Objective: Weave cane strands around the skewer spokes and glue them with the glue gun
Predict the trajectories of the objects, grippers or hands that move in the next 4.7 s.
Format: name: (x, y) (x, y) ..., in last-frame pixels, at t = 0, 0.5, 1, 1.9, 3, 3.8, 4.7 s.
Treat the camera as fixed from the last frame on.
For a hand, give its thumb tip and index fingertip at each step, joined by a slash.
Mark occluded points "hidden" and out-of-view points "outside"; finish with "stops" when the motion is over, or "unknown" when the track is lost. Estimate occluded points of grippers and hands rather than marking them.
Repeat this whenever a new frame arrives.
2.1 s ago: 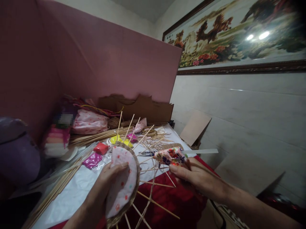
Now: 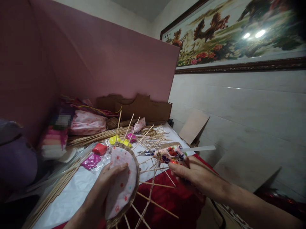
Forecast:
floral-patterned glue gun: (173, 155) (173, 155) (177, 152) (192, 143) (177, 151) (186, 157) (186, 157)
long pale cane strand: (151, 191) (151, 191) (151, 189) (151, 189) (149, 182) (153, 177) (156, 179)
left hand: (128, 165)/(128, 168) (129, 166)/(129, 169) (130, 164)/(130, 168) (131, 164)/(129, 168) (125, 162)/(126, 160) (126, 164)/(129, 161) (126, 167)/(126, 165)
right hand: (169, 162)/(183, 177) (170, 161)/(182, 177) (173, 158)/(176, 174) (183, 150)/(180, 163) (179, 155)/(175, 148) (169, 145)/(168, 148) (155, 151)/(155, 154)

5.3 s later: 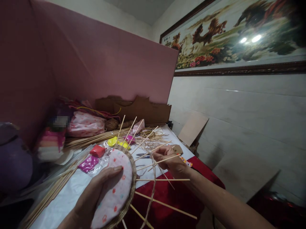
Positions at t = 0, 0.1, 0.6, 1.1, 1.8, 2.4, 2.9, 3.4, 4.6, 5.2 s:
round padded basket base with skewer spokes: (116, 186) (117, 186) (116, 186) (116, 186) (114, 183) (105, 176) (106, 177) (107, 178) (106, 178) (107, 181)
long pale cane strand: (155, 183) (155, 182) (154, 182) (154, 182) (148, 183) (137, 177) (139, 173) (141, 174) (140, 174) (142, 175)
left hand: (125, 171)/(127, 169) (125, 171)/(126, 168) (125, 169)/(125, 167) (124, 170)/(123, 166) (119, 165)/(122, 161) (112, 161)/(115, 159) (115, 162)/(118, 160) (116, 163)/(119, 159) (115, 162)/(119, 159) (115, 163)/(121, 157)
right hand: (152, 153)/(153, 157) (152, 153)/(153, 157) (151, 155)/(153, 159) (150, 157)/(154, 161) (166, 162)/(166, 162) (142, 158)/(141, 155) (141, 157)/(138, 155) (141, 157)/(140, 157) (151, 146)/(148, 156) (147, 153)/(143, 145)

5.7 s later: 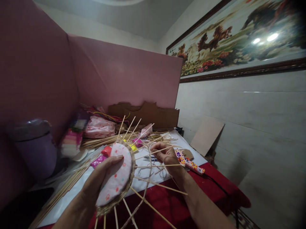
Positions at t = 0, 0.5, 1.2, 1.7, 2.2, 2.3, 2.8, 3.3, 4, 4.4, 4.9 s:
round padded basket base with skewer spokes: (116, 176) (116, 174) (116, 173) (111, 168) (110, 166) (110, 168) (106, 165) (106, 164) (104, 165) stops
long pale cane strand: (150, 174) (151, 173) (149, 172) (141, 167) (138, 168) (138, 169) (134, 168) (134, 165) stops
left hand: (124, 159)/(129, 157) (124, 158)/(129, 155) (123, 157)/(127, 150) (116, 154)/(119, 152) (114, 153)/(116, 152) (114, 153)/(115, 152) (110, 151)/(112, 148) (108, 151)/(111, 147) (106, 150)/(108, 146) (105, 151)/(108, 148) (106, 152)/(109, 149)
right hand: (152, 150)/(152, 152) (152, 151)/(151, 152) (161, 141)/(158, 144) (189, 133)/(186, 139) (182, 152)/(184, 154) (182, 158)/(184, 163) (168, 205)/(170, 215) (172, 160)/(167, 157) (159, 130)/(156, 131) (162, 110)/(159, 109) (164, 102)/(160, 102)

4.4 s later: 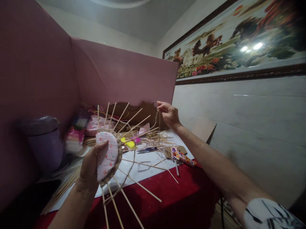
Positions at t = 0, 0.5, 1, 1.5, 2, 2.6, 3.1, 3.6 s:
round padded basket base with skewer spokes: (108, 156) (108, 157) (112, 159) (113, 161) (113, 160) (112, 159) (115, 159) (117, 160)
long pale cane strand: (134, 157) (134, 157) (139, 157) (142, 161) (140, 158) (139, 157) (140, 159) hidden
left hand: (109, 145)/(112, 142) (110, 145)/(113, 143) (114, 147)/(117, 147) (117, 149)/(120, 150) (117, 148)/(118, 150) (117, 148)/(119, 150) (118, 147)/(120, 147) (120, 148)/(123, 148)
right hand: (159, 110)/(157, 109) (161, 103)/(158, 103) (165, 141)/(166, 147) (157, 145)/(160, 147) (145, 137)/(148, 143) (143, 146)/(145, 151) (144, 145)/(147, 149) unknown

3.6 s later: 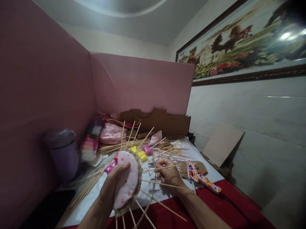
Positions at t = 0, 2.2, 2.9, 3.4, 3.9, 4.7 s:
round padded basket base with skewer spokes: (127, 180) (130, 184) (131, 190) (132, 194) (129, 197) (124, 188)
long pale cane strand: hidden hidden (163, 186) (162, 189) (161, 189) (156, 188)
left hand: (130, 165)/(133, 166) (135, 168)/(138, 164) (133, 168)/(134, 166) (136, 168)/(140, 167) (133, 168)/(137, 171) (131, 159)/(137, 151)

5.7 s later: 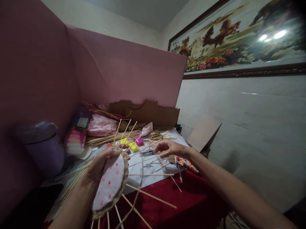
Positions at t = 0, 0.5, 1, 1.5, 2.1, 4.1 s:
round padded basket base with skewer spokes: (111, 181) (115, 186) (117, 188) (118, 190) (119, 191) hidden
long pale cane strand: (142, 173) (148, 175) (150, 177) (151, 178) stops
left hand: (120, 154)/(127, 146) (125, 158)/(132, 149) (127, 160)/(132, 149) unknown
right hand: (160, 158)/(155, 153) (160, 140)/(160, 139) (157, 140)/(158, 140) (146, 140)/(145, 142) (139, 137)/(139, 139) (160, 176)/(154, 177)

